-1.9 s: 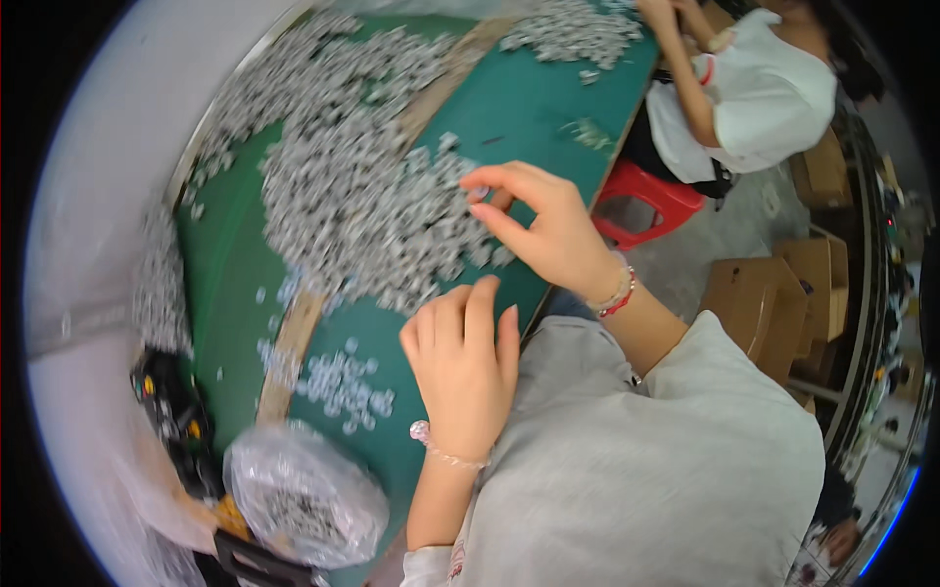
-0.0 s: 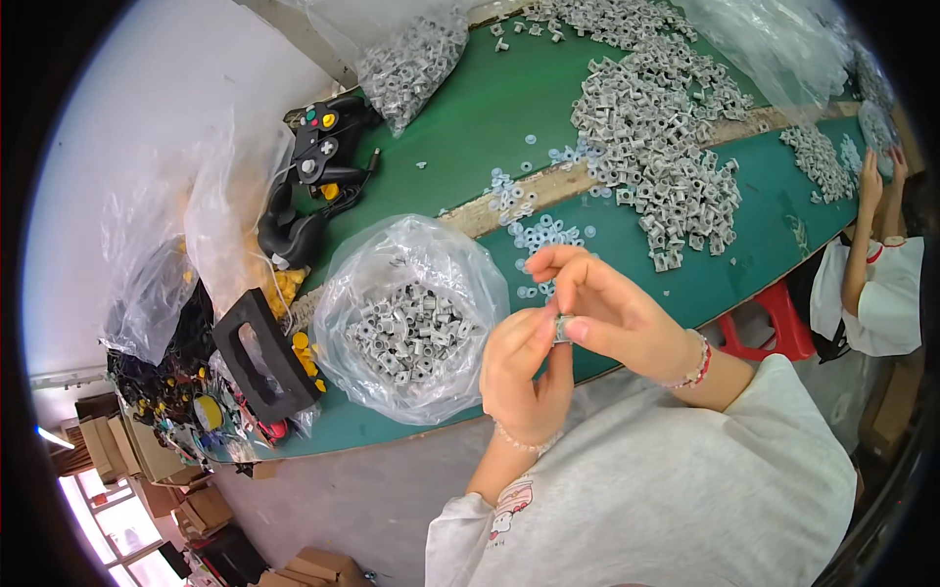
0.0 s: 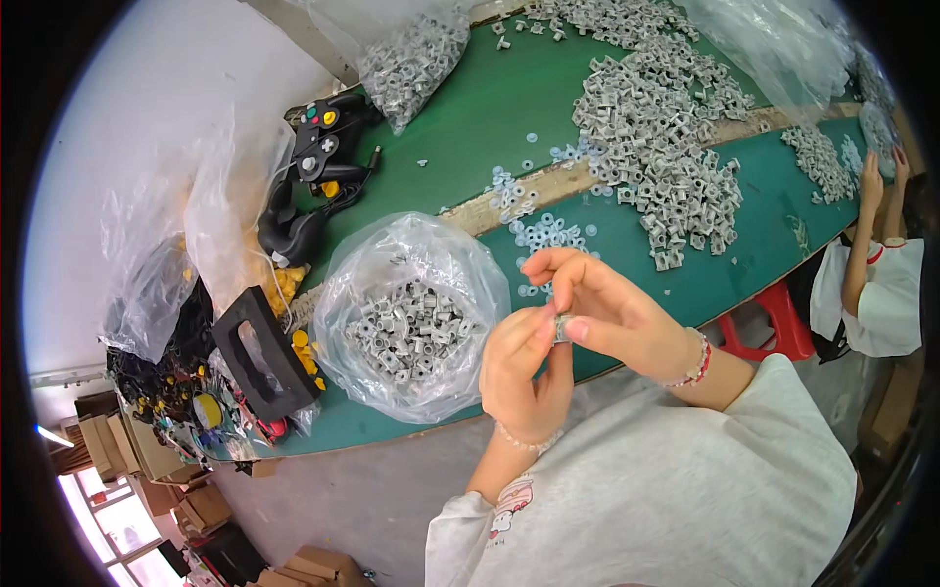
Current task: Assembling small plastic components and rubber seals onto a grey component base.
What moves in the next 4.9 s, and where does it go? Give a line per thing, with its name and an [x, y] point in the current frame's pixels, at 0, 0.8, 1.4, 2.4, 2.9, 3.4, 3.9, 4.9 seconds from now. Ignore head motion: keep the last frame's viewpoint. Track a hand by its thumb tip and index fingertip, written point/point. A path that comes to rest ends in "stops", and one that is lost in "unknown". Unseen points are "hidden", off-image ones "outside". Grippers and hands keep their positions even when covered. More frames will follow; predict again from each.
grey plastic base: [562, 329] [548, 333] [527, 347] hidden hidden hidden hidden hidden
translucent rubber seal: hidden [549, 333] [527, 346] hidden hidden hidden hidden hidden
grey plastic base: hidden hidden hidden hidden [684, 254] hidden hidden [556, 313]
translucent rubber seal: hidden hidden hidden hidden [751, 248] [733, 239] hidden hidden
left hand: [553, 329]/[549, 321] [539, 335]/[526, 328] [521, 347]/[509, 338] [455, 349]/[454, 325] [678, 281]/[694, 260] [661, 269]/[664, 247] [670, 242]/[663, 232] [540, 318]/[546, 290]
right hand: [567, 333]/[564, 313] [549, 318]/[537, 311] [538, 345]/[522, 334] [659, 263]/[662, 256] [755, 255]/[753, 248] [741, 242]/[741, 234] [690, 255]/[687, 248] [580, 318]/[577, 303]

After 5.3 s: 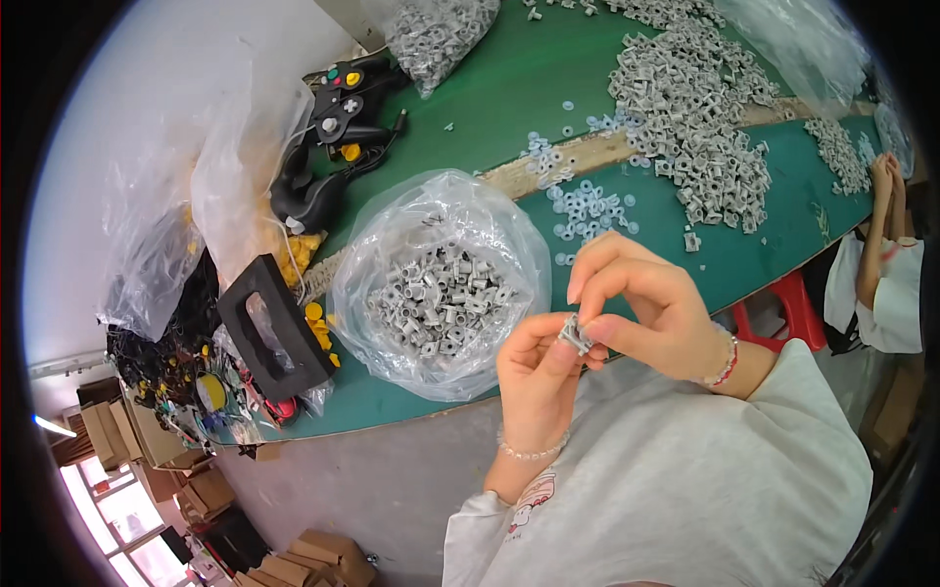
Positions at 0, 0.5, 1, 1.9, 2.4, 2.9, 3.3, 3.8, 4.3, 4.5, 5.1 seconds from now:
grey plastic base: [576, 336] [591, 373] [595, 373] hidden hidden hidden hidden hidden hidden hidden hidden
translucent rubber seal: [582, 333] [589, 352] [597, 372] hidden hidden hidden hidden hidden hidden hidden hidden
grey plastic base: [692, 242] [692, 242] [692, 242] [691, 244] [690, 246] [670, 238] [661, 250] [632, 253] [647, 264] [645, 268] [598, 302]
translucent rubber seal: hidden hidden hidden [636, 224] hidden hidden hidden hidden hidden [645, 268] [597, 303]
left hand: [559, 343]/[571, 320] [573, 375]/[580, 348] [573, 373]/[594, 367] [441, 336]/[437, 314] [679, 264]/[687, 237] [654, 254]/[658, 210] [642, 266]/[641, 223] [616, 270]/[619, 240] [626, 275]/[631, 253] [622, 281]/[630, 260] [579, 312]/[583, 306]
right hand: [592, 331]/[588, 316] [598, 375]/[578, 345] [612, 394]/[581, 369] [648, 228]/[650, 219] [730, 203]/[728, 192] [684, 250]/[678, 234] [668, 254]/[669, 242] [639, 255]/[643, 242] [647, 263]/[635, 250] [655, 263]/[644, 257] [609, 308]/[597, 294]

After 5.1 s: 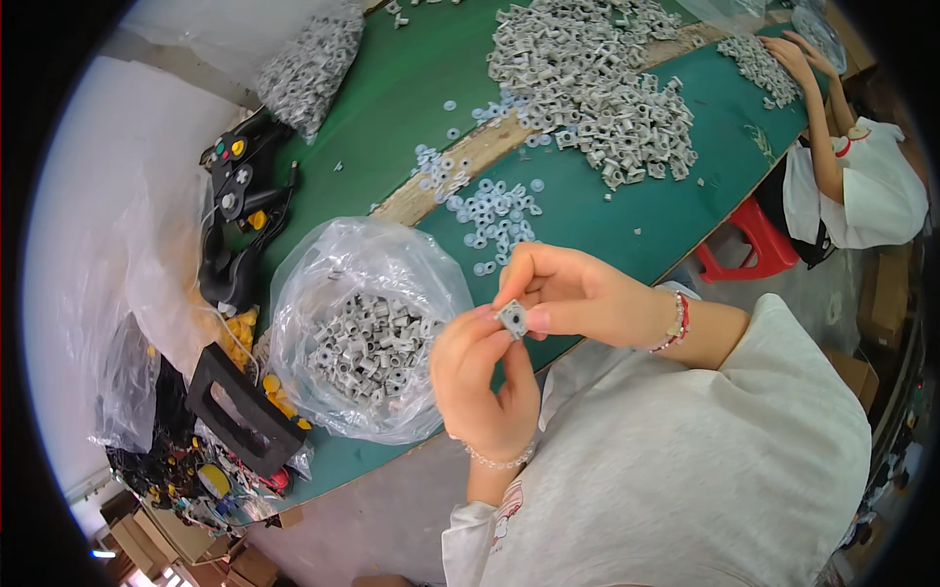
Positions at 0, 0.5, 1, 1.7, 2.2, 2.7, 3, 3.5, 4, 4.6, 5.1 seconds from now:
grey plastic base: [513, 318] [507, 326] [507, 349] hidden hidden hidden hidden hidden hidden hidden hidden
grey plastic base: hidden hidden hidden hidden hidden hidden hidden hidden [574, 234] [561, 278] [549, 281]
left hand: [503, 329]/[497, 329] [501, 340]/[499, 341] [490, 356]/[491, 337] [398, 357]/[382, 353] [530, 238]/[482, 223] [670, 185]/[647, 162] [654, 171]/[642, 159] [614, 186]/[601, 164] [563, 254]/[543, 229] [563, 309]/[534, 267] [547, 311]/[530, 265]
right hand: [526, 322]/[510, 309] [514, 329]/[510, 314] [520, 338]/[497, 327] [534, 266]/[540, 261] [629, 201]/[626, 197] [667, 191]/[673, 188] [658, 190]/[660, 189] [614, 184]/[609, 175] [601, 238]/[590, 225] [576, 284]/[557, 262] [567, 275]/[558, 259]

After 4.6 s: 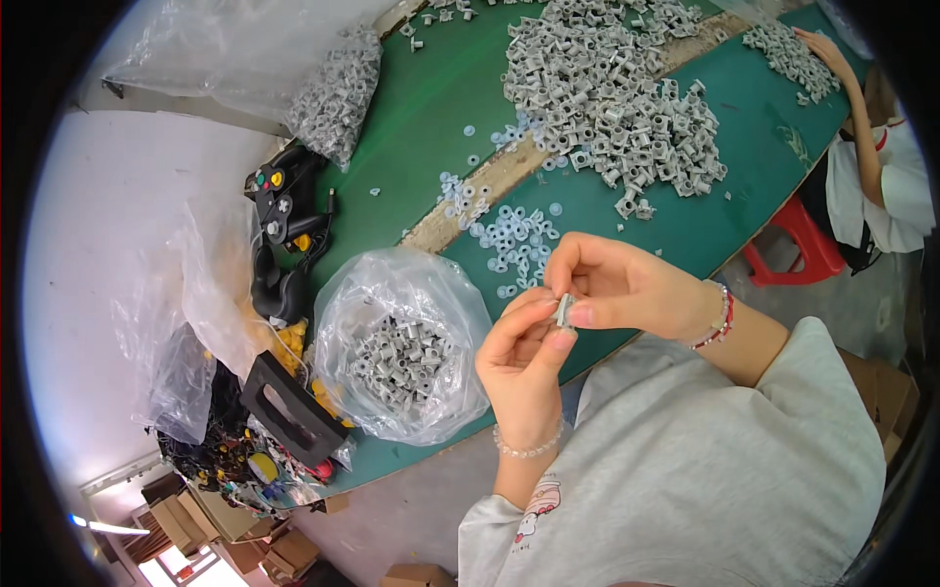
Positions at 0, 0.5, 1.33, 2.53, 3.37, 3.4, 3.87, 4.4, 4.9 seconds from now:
grey plastic base: [564, 311] [552, 314] [527, 351] hidden hidden hidden hidden hidden hidden
grey plastic base: hidden hidden hidden hidden [634, 218] [636, 216] [594, 238] [548, 280] [560, 292]
translucent rubber seal: hidden hidden hidden [558, 273] [680, 167] [674, 173] [610, 244] [587, 269] [564, 293]
left hand: [568, 339]/[542, 298] [550, 342]/[537, 298] [523, 373]/[504, 334] [460, 375]/[444, 354] [630, 222]/[631, 208] [632, 221]/[632, 207] [577, 252]/[573, 233] [540, 301]/[537, 280] [545, 310]/[545, 288]
right hand: [573, 320]/[559, 297] [567, 310]/[561, 293] [545, 352]/[540, 331] [574, 274]/[576, 264] [694, 177]/[688, 166] [688, 185]/[681, 174] [617, 257]/[620, 239] [574, 300]/[578, 282] [568, 299]/[553, 273]

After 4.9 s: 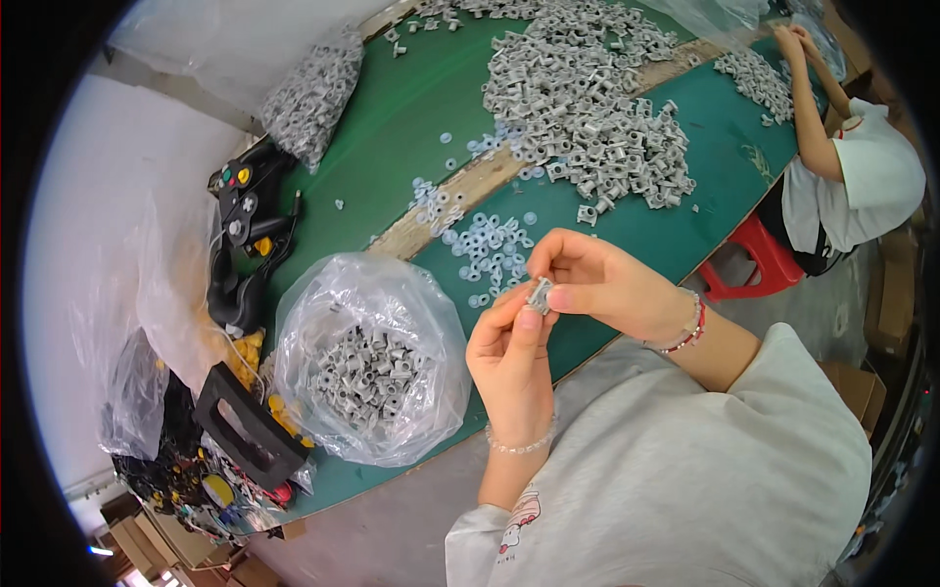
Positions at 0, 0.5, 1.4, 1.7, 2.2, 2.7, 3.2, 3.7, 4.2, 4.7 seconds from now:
grey plastic base: [540, 296] [545, 309] [541, 285] [564, 275] [608, 269] [566, 336] [493, 375] [498, 292] [502, 312] [510, 314]
translucent rubber seal: [545, 298] [543, 293] [541, 285] [564, 275] hidden hidden hidden hidden hidden hidden
left hand: [526, 315]/[525, 293] [534, 322]/[534, 307] [544, 302]/[527, 285] [570, 285]/[552, 268] [611, 276]/[605, 266] [565, 332]/[558, 324] [504, 365]/[504, 353] [476, 304]/[490, 273] [485, 322]/[500, 268] [493, 318]/[500, 268]
right hand: [549, 303]/[533, 277] [552, 312]/[554, 300] [561, 287]/[565, 289] [589, 276]/[587, 282] [627, 278]/[631, 273] [591, 329]/[587, 323] [572, 249]/[567, 240] [543, 254]/[527, 237] [532, 240]/[532, 233] [554, 264]/[545, 244]

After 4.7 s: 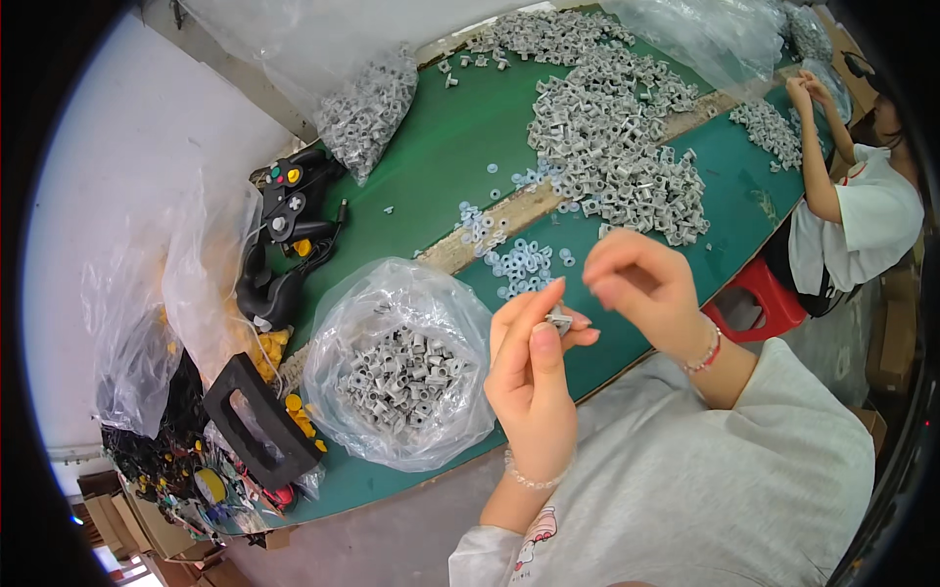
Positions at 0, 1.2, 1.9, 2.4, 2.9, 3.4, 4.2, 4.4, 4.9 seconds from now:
grey plastic base: hidden [623, 241] [632, 259] [624, 294] [565, 295] [553, 348] hidden hidden hidden
translucent rubber seal: hidden hidden [639, 254] [625, 296] hidden hidden hidden hidden hidden
translucent rubber seal: hidden hidden hidden hidden hidden [567, 261] [567, 261] [568, 261] [620, 227]
left hand: [545, 320]/[549, 281] [448, 344]/[423, 310] [622, 278]/[612, 260] [609, 311]/[597, 293] [562, 310]/[547, 292] [535, 358]/[548, 345] [389, 433]/[369, 421] [363, 426]/[350, 410] [580, 309]/[585, 285]
right hand: [594, 282]/[587, 264] [664, 206]/[646, 201] [648, 257]/[645, 244] [644, 300]/[639, 292] [599, 314]/[581, 289] [572, 353]/[566, 341] [587, 293]/[590, 285] [587, 273]/[591, 267] [631, 234]/[636, 231]

